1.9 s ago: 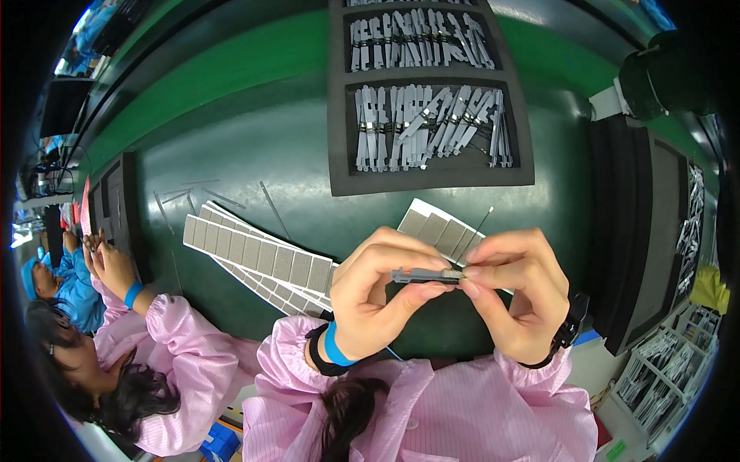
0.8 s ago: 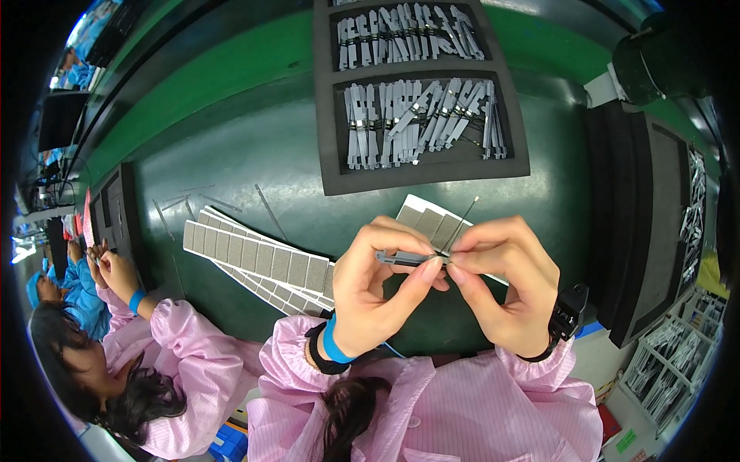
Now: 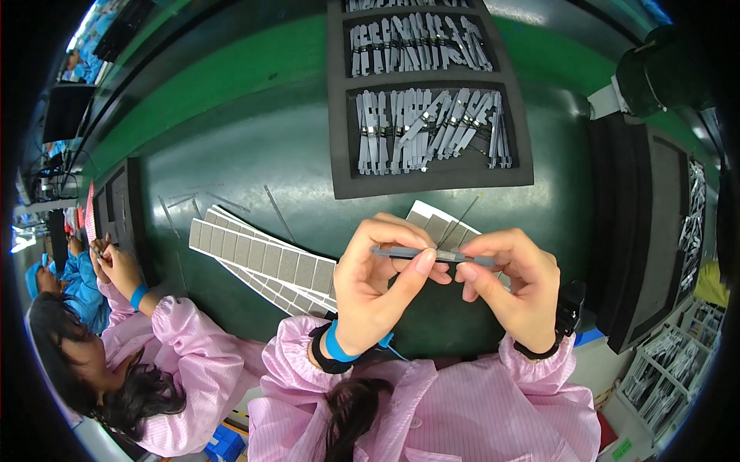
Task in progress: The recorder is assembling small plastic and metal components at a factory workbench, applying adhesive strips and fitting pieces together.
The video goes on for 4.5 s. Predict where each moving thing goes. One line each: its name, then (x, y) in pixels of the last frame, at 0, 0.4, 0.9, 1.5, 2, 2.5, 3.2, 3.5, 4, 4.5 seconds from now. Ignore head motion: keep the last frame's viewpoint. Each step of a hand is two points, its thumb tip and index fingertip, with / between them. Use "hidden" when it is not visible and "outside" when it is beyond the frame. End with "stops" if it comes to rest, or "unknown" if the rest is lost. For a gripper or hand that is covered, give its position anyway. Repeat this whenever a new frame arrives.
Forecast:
gray plastic strip with thin wire: (435, 255) (452, 242) (477, 247) (469, 276) (431, 253) (465, 262) (446, 263) (446, 265) stops
left hand: (429, 260)/(421, 240) (435, 250)/(430, 233) (461, 279)/(470, 252) (464, 314)/(475, 303) (449, 269)/(456, 247) (405, 281)/(426, 225) (426, 272)/(425, 248) (432, 279)/(429, 253) stops
right hand: (464, 273)/(468, 247) (487, 239)/(477, 227) (507, 207)/(489, 223) (471, 235)/(462, 254) (477, 255)/(460, 265) (510, 267)/(507, 271) (467, 276)/(480, 261) (460, 281)/(468, 273) stops

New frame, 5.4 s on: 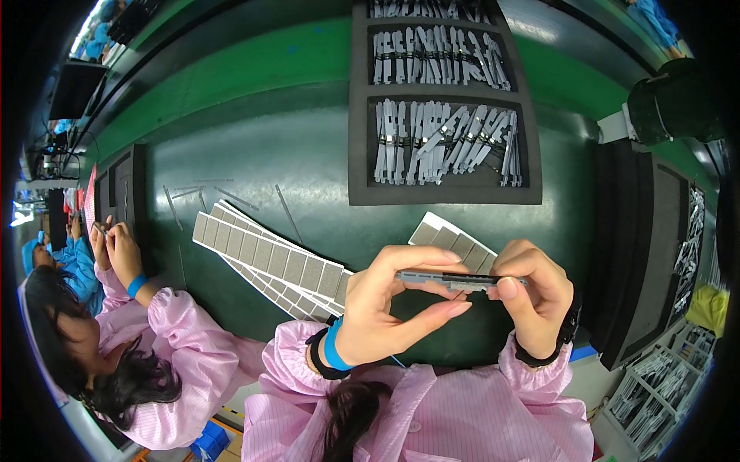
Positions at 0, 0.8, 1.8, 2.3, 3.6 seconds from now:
gray plastic strip with thin wire: (458, 278) (455, 271) (358, 180) (253, 230) (251, 229)
left hand: (454, 303)/(441, 257) (454, 296)/(445, 249) (401, 186)/(455, 191) (421, 169)/(459, 181) (424, 173)/(459, 181)
right hand: (494, 285)/(494, 282) (488, 281)/(488, 278) (382, 206)/(372, 211) (275, 250)/(284, 253) (274, 252)/(284, 255)

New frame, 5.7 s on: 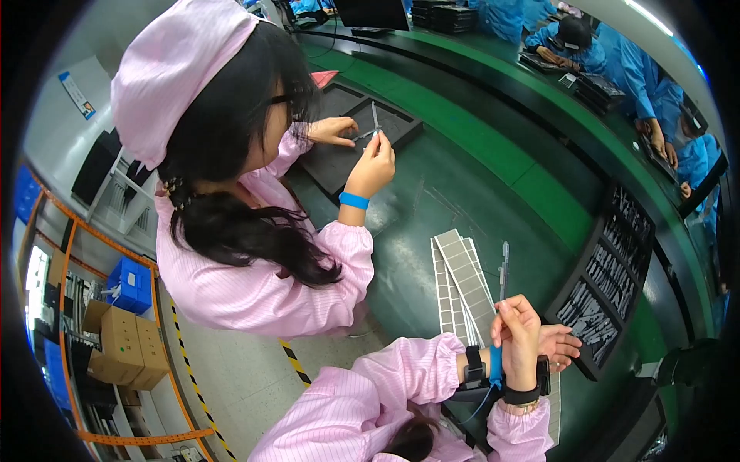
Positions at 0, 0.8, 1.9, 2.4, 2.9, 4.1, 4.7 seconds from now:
gray plastic strip with thin wire: (503, 280) (580, 279) (675, 313) (659, 307) (627, 285) (375, 314) (87, 252)
right hand: (506, 300)/(499, 306) (580, 306)/(570, 311) (662, 338)/(653, 335) (653, 329)/(644, 326) (623, 315)/(616, 323) (398, 348)/(406, 351) (116, 286)/(132, 285)

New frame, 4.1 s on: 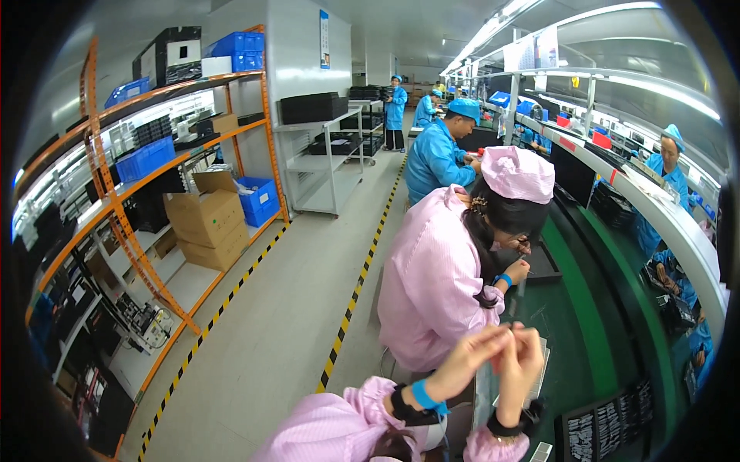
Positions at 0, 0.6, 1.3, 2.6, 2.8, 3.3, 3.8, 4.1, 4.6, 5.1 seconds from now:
gray plastic strip with thin wire: (515, 310) (445, 174) (444, 241) (362, 315) (358, 319) (359, 328) (365, 340) (366, 343) (361, 339) (355, 346)
left hand: (503, 339)/(516, 329) (275, 305)/(287, 291) (324, 314)/(339, 309) (373, 324)/(380, 314) (374, 329)/(379, 319) (376, 339)/(376, 324) (382, 347)/(383, 334) (383, 350)/(385, 338) (381, 351)/(383, 337) (376, 353)/(377, 343)
right hand: (510, 334)/(510, 340) (445, 199)/(447, 207) (450, 264)/(450, 271) (382, 323)/(384, 327) (380, 328)/(384, 324) (373, 341)/(373, 327) (374, 353)/(370, 337) (374, 356)/(372, 340) (380, 354)/(384, 338) (385, 346)/(392, 345)

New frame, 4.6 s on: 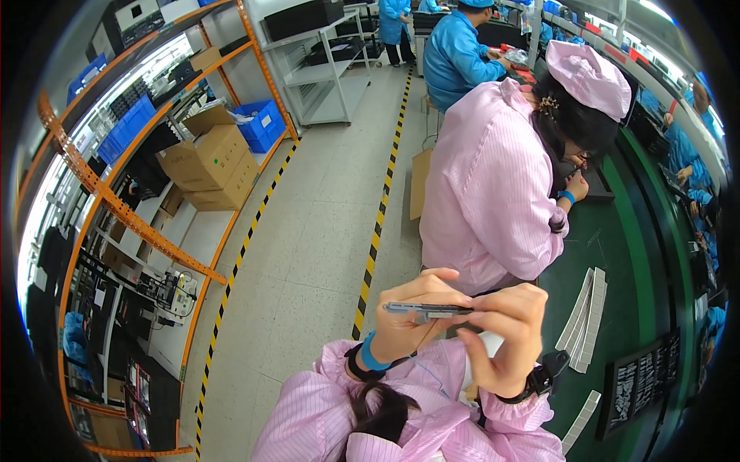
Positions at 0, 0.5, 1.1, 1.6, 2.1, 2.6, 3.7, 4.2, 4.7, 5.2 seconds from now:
gray plastic strip with thin wire: (437, 310) (424, 312) (417, 268) (417, 163) (426, 151) (427, 150) (460, 161) (481, 145) (486, 138) (506, 141)
left hand: (464, 321)/(466, 303) (460, 328)/(461, 313) (446, 310)/(452, 293) (419, 195)/(440, 197) (421, 170)/(435, 171) (419, 177)/(439, 182) (460, 219)/(479, 223) (462, 235)/(465, 223) (465, 252)/(477, 235) (486, 234)/(493, 221)
right hand: (465, 328)/(478, 314) (470, 315)/(478, 312) (458, 304)/(449, 317) (441, 204)/(423, 220) (449, 174)/(429, 183) (447, 177)/(428, 190) (478, 210)/(461, 226) (492, 208)/(476, 216) (485, 211)/(474, 215) (512, 218)/(490, 210)

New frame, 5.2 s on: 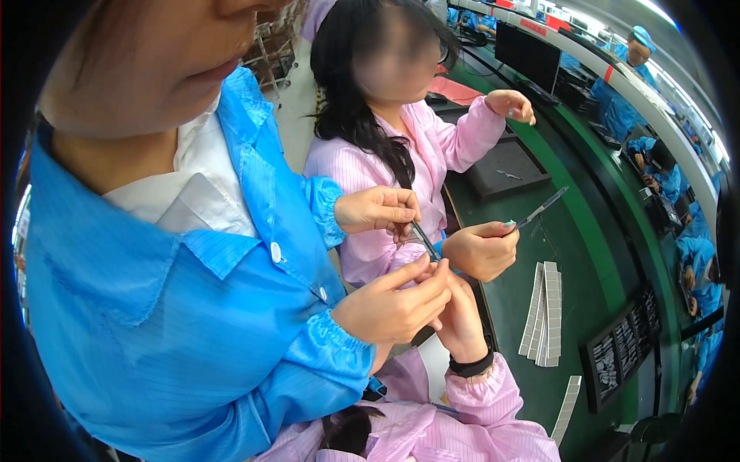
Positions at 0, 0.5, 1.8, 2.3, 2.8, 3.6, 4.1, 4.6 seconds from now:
left hand: (424, 299)/(428, 285) (449, 276)/(445, 268) (434, 284)/(428, 280) (497, 187)/(526, 199) (524, 192)/(526, 195) (482, 259)/(472, 258) (446, 271)/(438, 262) (431, 277)/(424, 272)
right hand: (447, 271)/(423, 267) (480, 300)/(455, 292) (486, 320)/(468, 318) (494, 326)/(482, 327) (502, 329)/(489, 327) (496, 328)/(483, 330) stops

